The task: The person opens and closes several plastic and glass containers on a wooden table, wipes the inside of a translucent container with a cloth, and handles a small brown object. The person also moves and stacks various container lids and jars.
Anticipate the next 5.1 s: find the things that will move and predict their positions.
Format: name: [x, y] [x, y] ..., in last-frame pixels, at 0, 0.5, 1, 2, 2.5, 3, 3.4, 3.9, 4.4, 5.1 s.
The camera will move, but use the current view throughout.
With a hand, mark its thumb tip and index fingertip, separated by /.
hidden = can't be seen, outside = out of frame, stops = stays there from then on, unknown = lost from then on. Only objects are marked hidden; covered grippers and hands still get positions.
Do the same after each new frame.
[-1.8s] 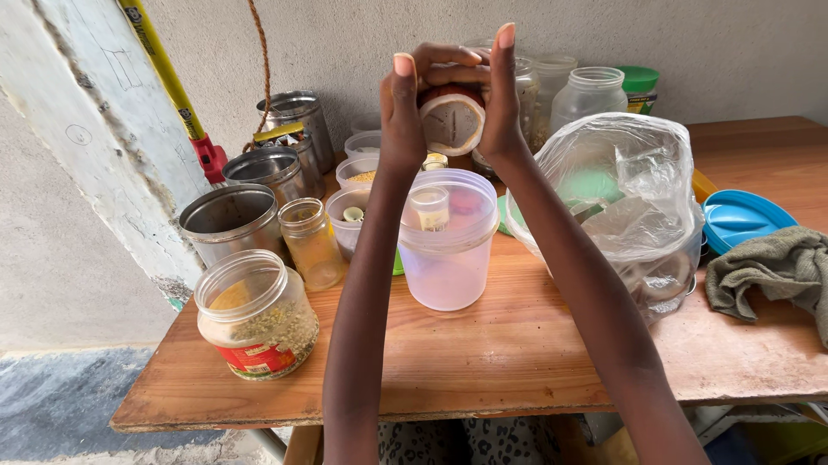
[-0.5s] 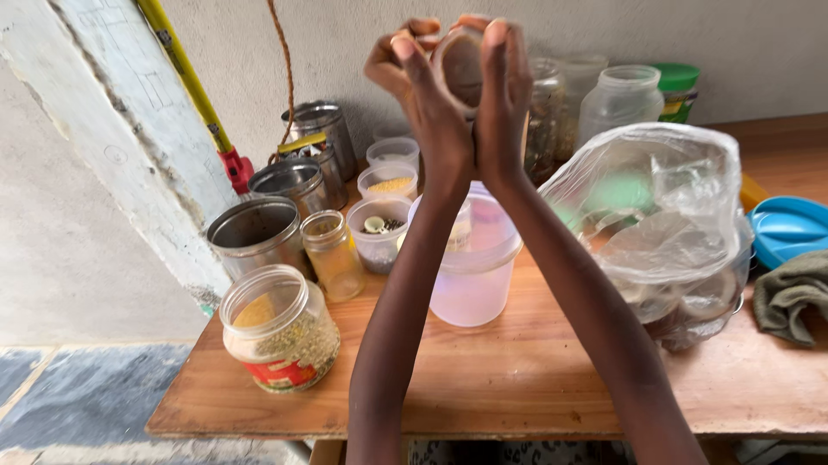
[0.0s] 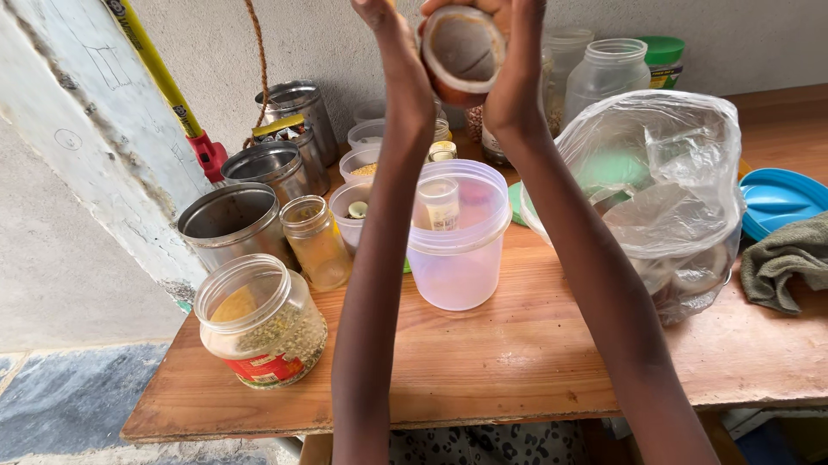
small round brown jar: [462, 54] [457, 61] [448, 72] [442, 98] [432, 103] [447, 87] [461, 207] [453, 211] [432, 206] [458, 196]
left hand: [368, 11]/outside [378, 28]/[436, 9] [351, 50]/[436, 31] [350, 31]/[419, 34] [345, 33]/[429, 40] [353, 21]/[418, 10] [515, 257]/[436, 127] [520, 245]/[430, 160] [499, 258]/[382, 145] [477, 278]/[418, 156]
right hand: outside/[451, 7] [525, 0]/[439, 9] [468, 47]/[470, 17] [445, 67]/[431, 72] [446, 48]/[409, 75] [452, 47]/[445, 25] [456, 190]/[466, 141] [456, 165]/[443, 164] [426, 165]/[408, 162] [449, 178]/[439, 165]

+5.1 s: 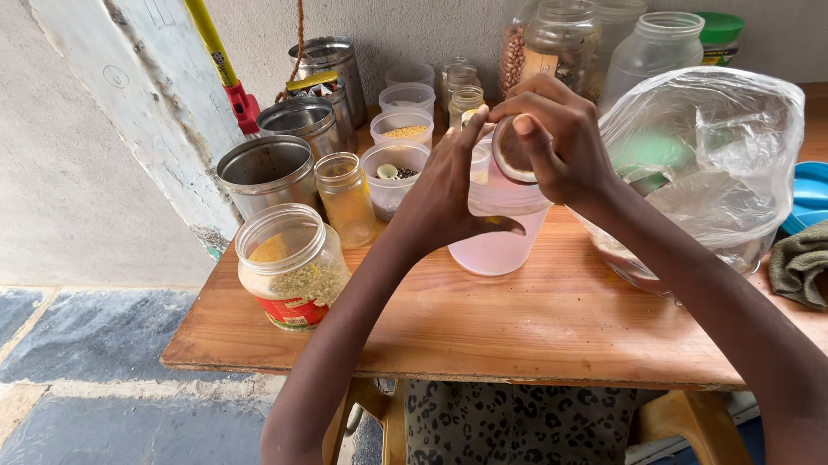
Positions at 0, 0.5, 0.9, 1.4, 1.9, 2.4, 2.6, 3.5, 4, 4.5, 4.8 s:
small round brown jar: [517, 149] [526, 167] [507, 163] [501, 137] [503, 141] [508, 139] [507, 142] [504, 134] stops
left hand: [520, 237]/[478, 105] [536, 246]/[492, 117] [540, 234]/[478, 116] [534, 193]/[498, 70] [550, 198]/[488, 86] [559, 180]/[500, 89] [558, 184]/[500, 103] [563, 174]/[501, 87] [544, 185]/[476, 75] [542, 201]/[474, 91] [534, 194]/[479, 101]
right hand: [523, 122]/[499, 115] [539, 158]/[505, 137] [518, 148]/[495, 138] [506, 108]/[496, 103] [494, 124]/[485, 110] [503, 107]/[502, 109] [508, 104]/[502, 111] [514, 96]/[512, 103] [482, 110]/[489, 99] [482, 120]/[485, 110] [492, 115]/[488, 111]

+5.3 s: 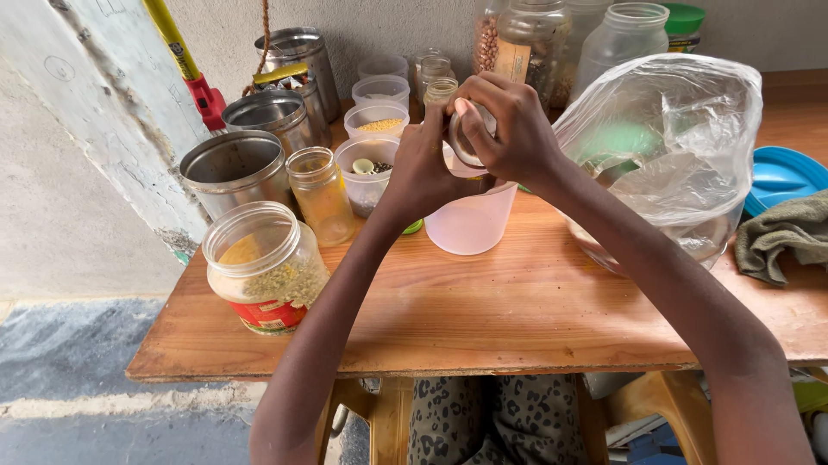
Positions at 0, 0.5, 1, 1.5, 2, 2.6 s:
small round brown jar: [472, 134] [463, 144] [474, 137] [476, 132] [472, 130] [461, 111]
left hand: [496, 179]/[459, 109] [487, 192]/[455, 117] [490, 181]/[458, 120] [498, 171]/[466, 115] [498, 168]/[462, 109] [485, 153]/[441, 79]
right hand: [464, 108]/[458, 107] [465, 124]/[456, 113] [487, 123]/[470, 109] [488, 93]/[478, 101] [472, 83]/[474, 90] [483, 29]/[438, 65]

